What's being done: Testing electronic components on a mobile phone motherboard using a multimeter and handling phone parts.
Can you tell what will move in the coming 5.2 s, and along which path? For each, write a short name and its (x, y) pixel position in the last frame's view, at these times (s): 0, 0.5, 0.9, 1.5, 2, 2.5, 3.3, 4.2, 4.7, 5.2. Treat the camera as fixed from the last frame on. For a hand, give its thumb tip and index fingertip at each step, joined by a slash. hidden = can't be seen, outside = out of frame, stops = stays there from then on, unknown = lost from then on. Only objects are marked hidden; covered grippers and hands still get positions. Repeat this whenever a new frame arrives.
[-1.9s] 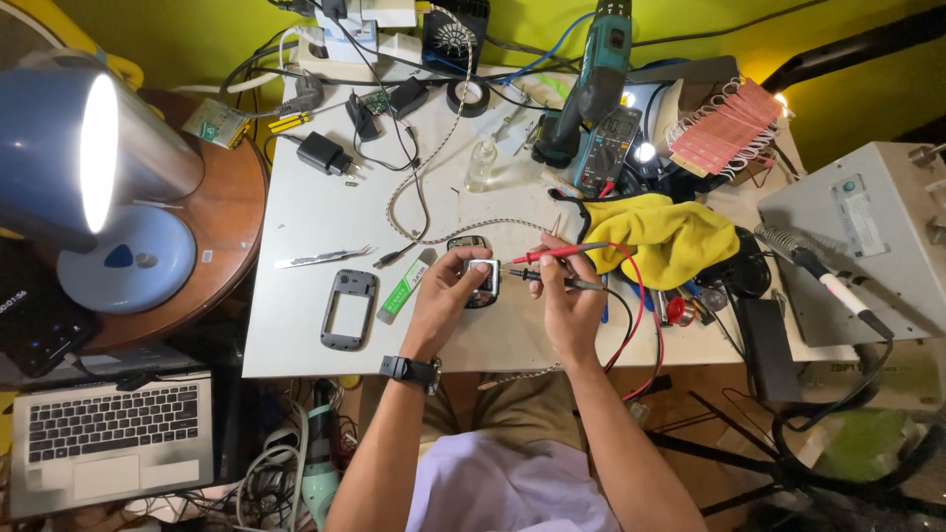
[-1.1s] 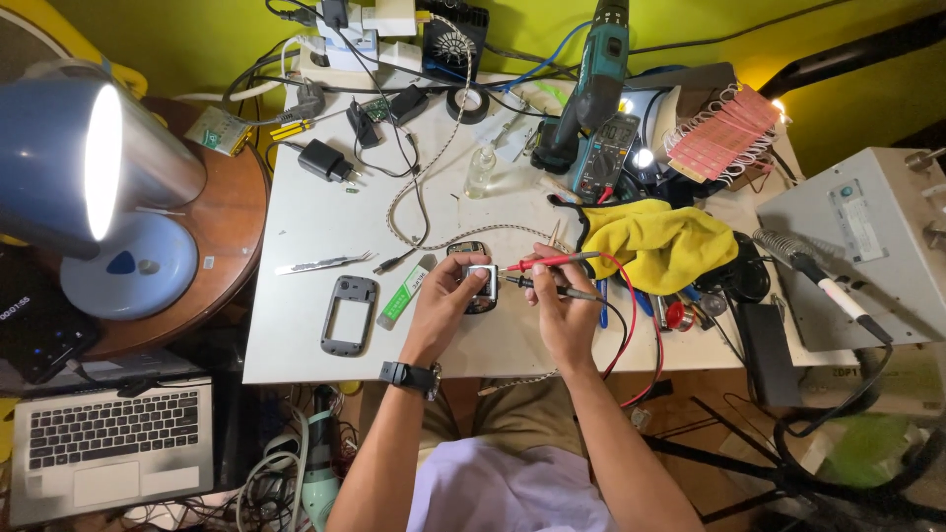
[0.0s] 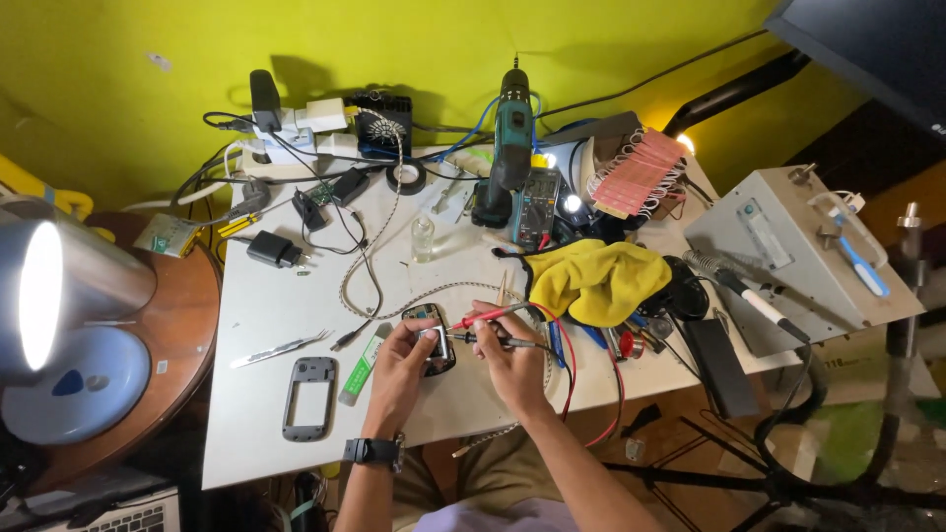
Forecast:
opened mobile phone body: (429, 337) (429, 337) (429, 337) (429, 337) (429, 337) (429, 337) (429, 337) (429, 337) (431, 328) (446, 329)
phone battery: (436, 343) (434, 343) (435, 343) (434, 342) (434, 341) (434, 342) (433, 342) (368, 351) (406, 353) (390, 341)
red and black multimeter probes: (489, 327) (487, 326) (486, 325) (486, 327) (486, 326) (486, 327) (486, 326) (474, 310) (458, 309) (476, 309)
left hand: (433, 333)/(436, 322) (430, 333)/(433, 322) (429, 333)/(432, 323) (428, 334)/(432, 324) (428, 334)/(431, 323) (429, 333)/(432, 324) (429, 334)/(432, 324) (374, 329)/(375, 336) (416, 344)/(413, 325) (417, 325)/(400, 333)
right hand: (481, 323)/(476, 305) (478, 322)/(474, 303) (478, 322)/(474, 304) (477, 323)/(473, 304) (476, 322)/(472, 302) (476, 323)/(473, 304) (477, 324)/(474, 304) (463, 302)/(456, 286) (441, 321)/(429, 309) (460, 306)/(449, 300)

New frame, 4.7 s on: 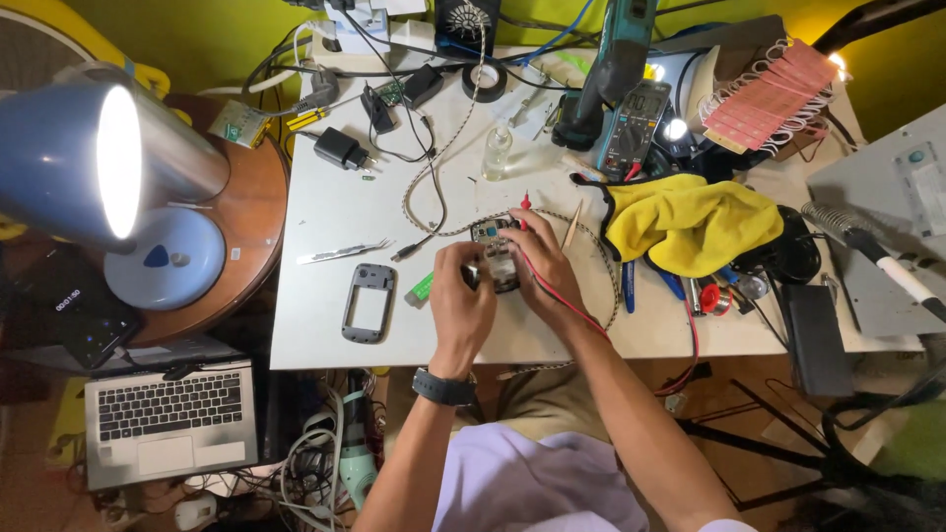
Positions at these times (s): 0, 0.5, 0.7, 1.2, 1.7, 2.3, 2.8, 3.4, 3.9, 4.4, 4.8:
opened mobile phone body: (498, 253) (514, 256) (516, 256) (530, 246) (546, 250) (552, 251) (552, 250) (486, 251) (503, 269) (489, 248) (508, 259)
phone battery: (470, 275) (455, 260) (478, 256) (476, 254) (489, 257) (490, 257) (491, 257) (444, 259) (474, 272) (464, 259) (475, 266)
red and black multimeter probes: (531, 236) (551, 238) (553, 237) (586, 239) (584, 267) (589, 276) (589, 277) (569, 252) (561, 240) (555, 239) (542, 233)
left hand: (481, 267)/(481, 247) (485, 247)/(466, 253) (506, 252)/(484, 252) (509, 249)/(481, 249) (518, 256)/(489, 256) (518, 257)/(490, 258) (517, 256)/(490, 257) (470, 250)/(451, 252) (484, 273)/(485, 260) (471, 256)/(471, 243) (494, 261)/(484, 243)
right hand: (511, 247)/(500, 233) (534, 233)/(523, 224) (537, 232)/(527, 225) (571, 222)/(562, 217) (552, 232)/(547, 229) (533, 237)/(552, 214) (551, 228)/(547, 213) (550, 228)/(533, 231) (555, 229)/(540, 219) (543, 237)/(541, 225) (537, 234)/(545, 216)

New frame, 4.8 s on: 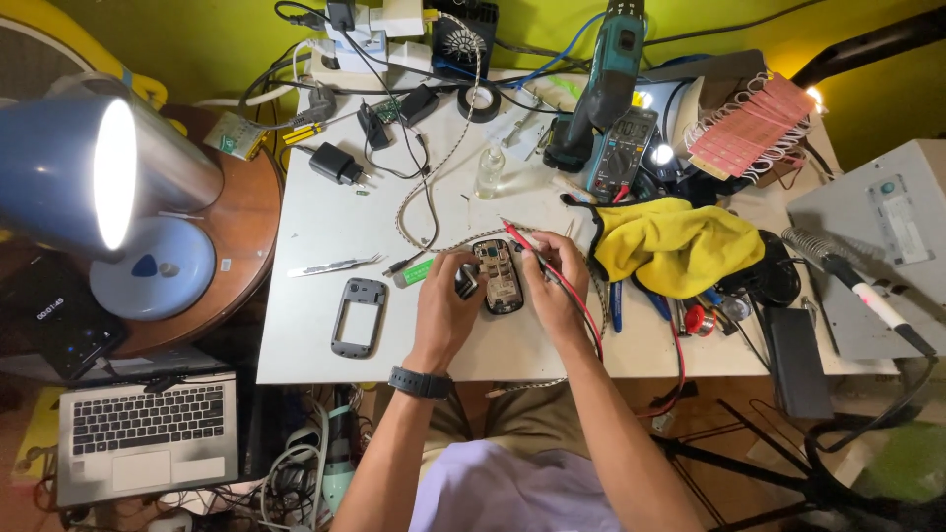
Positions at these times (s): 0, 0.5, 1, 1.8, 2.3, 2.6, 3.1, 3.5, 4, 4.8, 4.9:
phone battery: (466, 281) (462, 281) (442, 292) (456, 257) (460, 260) (459, 260) (459, 263) (458, 265) (460, 270) (459, 260) (462, 260)
red and black multimeter probes: (532, 250) (541, 247) (552, 242) (563, 240) (560, 230) (566, 227) (566, 230) (562, 230) (567, 230) (572, 227) (581, 221)
left hand: (484, 276)/(475, 259) (482, 272)/(475, 256) (424, 271)/(447, 240) (453, 267)/(446, 255) (453, 263)/(447, 248) (452, 263)/(448, 250) (449, 262)/(447, 249) (447, 261)/(446, 251) (445, 261)/(449, 251) (455, 267)/(448, 250) (458, 268)/(448, 249)
right hand: (526, 250)/(535, 233) (537, 246)/(545, 236) (538, 247)/(552, 234) (560, 239)/(567, 227) (552, 245)/(578, 222) (560, 245)/(583, 222) (564, 244)/(569, 224) (572, 237)/(569, 234) (559, 238)/(581, 227) (623, 248)/(547, 234) (616, 244)/(557, 217)

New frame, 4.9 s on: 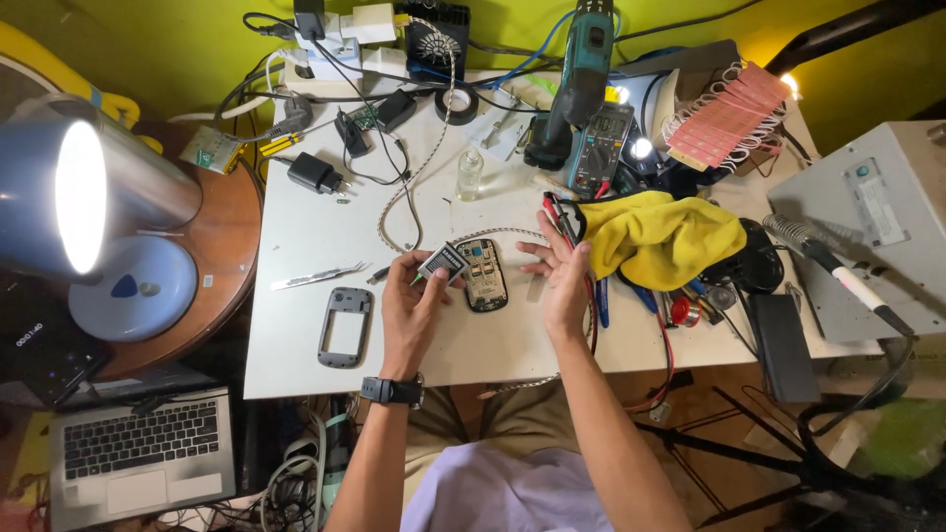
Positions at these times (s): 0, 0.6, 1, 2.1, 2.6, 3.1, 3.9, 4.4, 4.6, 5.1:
opened mobile phone body: (483, 275) (483, 275) (483, 275) (483, 275) (483, 275) (483, 275) (483, 275) (458, 307) (462, 306) (462, 285)
phone battery: (443, 265) (441, 264) (453, 272) (489, 254) (518, 237) (505, 247) (483, 263) (490, 252) stops
gray phone back frame: (346, 328) (346, 328) (346, 328) (346, 328) (346, 328) (346, 328) (350, 319) (440, 277) (461, 267) (504, 266)
left hand: (440, 273)/(430, 254) (445, 276)/(433, 252) (458, 280)/(452, 267) (465, 280)/(459, 263) (447, 280)/(443, 263) (439, 277)/(436, 261) (374, 324)/(335, 300) (455, 284)/(403, 253) (467, 277)/(424, 253) (459, 294)/(424, 263)
right hand: (595, 241)/(538, 217) (528, 248)/(545, 211) (468, 286)/(476, 276) (504, 259)/(509, 254) (532, 250)/(537, 231) (513, 254)/(520, 237) (496, 257)/(498, 255) (447, 325)/(461, 281) (485, 281)/(489, 256) (510, 264)/(501, 254)

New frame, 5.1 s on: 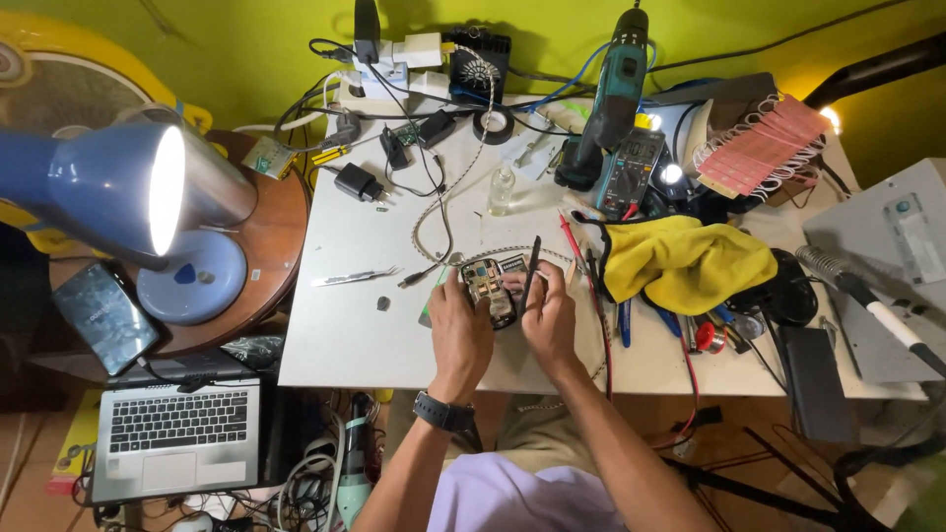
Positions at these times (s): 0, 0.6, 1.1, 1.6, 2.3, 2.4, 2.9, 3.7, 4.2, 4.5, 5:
opened mobile phone body: (488, 293) (471, 275) (494, 263) (491, 266) (487, 271) (489, 273) (498, 295) (498, 316) (497, 318) (496, 306) (506, 293)
gray phone back frame: (529, 278) (541, 273) (499, 262) (495, 266) (493, 269) (495, 273) (504, 297) (504, 318) (504, 321) (502, 309) (512, 294)
left hand: (484, 302)/(452, 271) (451, 282)/(445, 261) (471, 271)/(473, 248) (482, 277)/(475, 250) (481, 275)/(477, 247) (483, 276)/(479, 248) (491, 278)/(499, 273) (501, 285)/(504, 301) (498, 284)/(502, 305) (491, 275)/(502, 289) (498, 281)/(501, 299)
right hand: (535, 276)/(527, 266) (548, 270)/(544, 261) (522, 275)/(525, 262) (521, 278)/(523, 263) (509, 281)/(516, 261) (510, 279)/(519, 260) (522, 275)/(518, 275) (523, 279)/(527, 311) (515, 283)/(525, 317) (513, 279)/(516, 310) (534, 273)/(531, 305)

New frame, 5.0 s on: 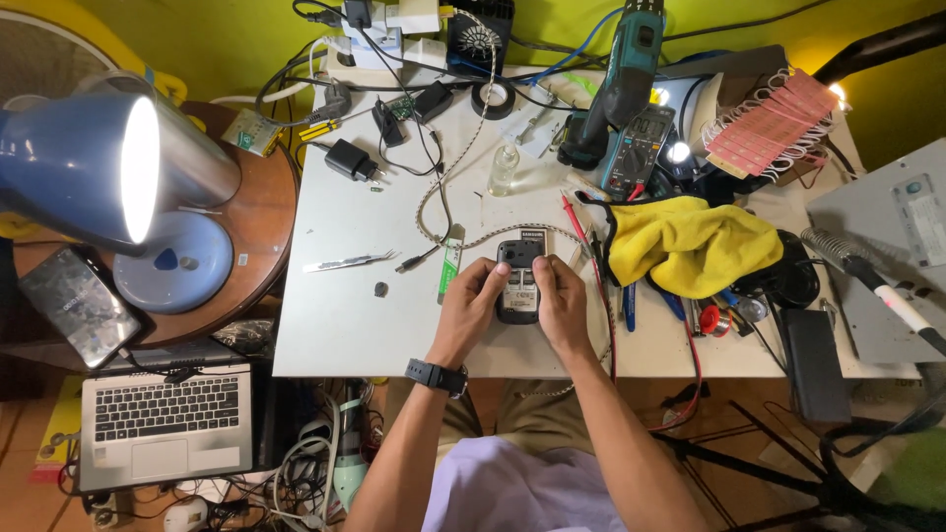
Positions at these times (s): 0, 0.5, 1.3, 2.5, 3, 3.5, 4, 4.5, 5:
opened mobile phone body: (519, 282) (512, 271) (523, 280) (514, 298) (515, 301) (514, 306) (502, 264) (502, 271) (516, 288)
gray phone back frame: (519, 281) (512, 271) (523, 280) (514, 298) (515, 301) (514, 306) (502, 264) (502, 271) (516, 288)
left hand: (503, 267)/(506, 285) (492, 260)/(499, 276) (507, 271)/(506, 266) (514, 276)/(507, 280) (510, 270)/(511, 258) (506, 269)/(507, 282) (462, 254)/(469, 236) (462, 249)/(484, 242) (517, 275)/(510, 274)
right hand: (540, 259)/(537, 292) (532, 261)/(525, 284) (541, 260)/(532, 265) (526, 261)/(522, 270) (526, 263)/(521, 266) (523, 263)/(519, 275) (517, 268)/(519, 271) (526, 263)/(520, 272) (536, 259)/(530, 256)

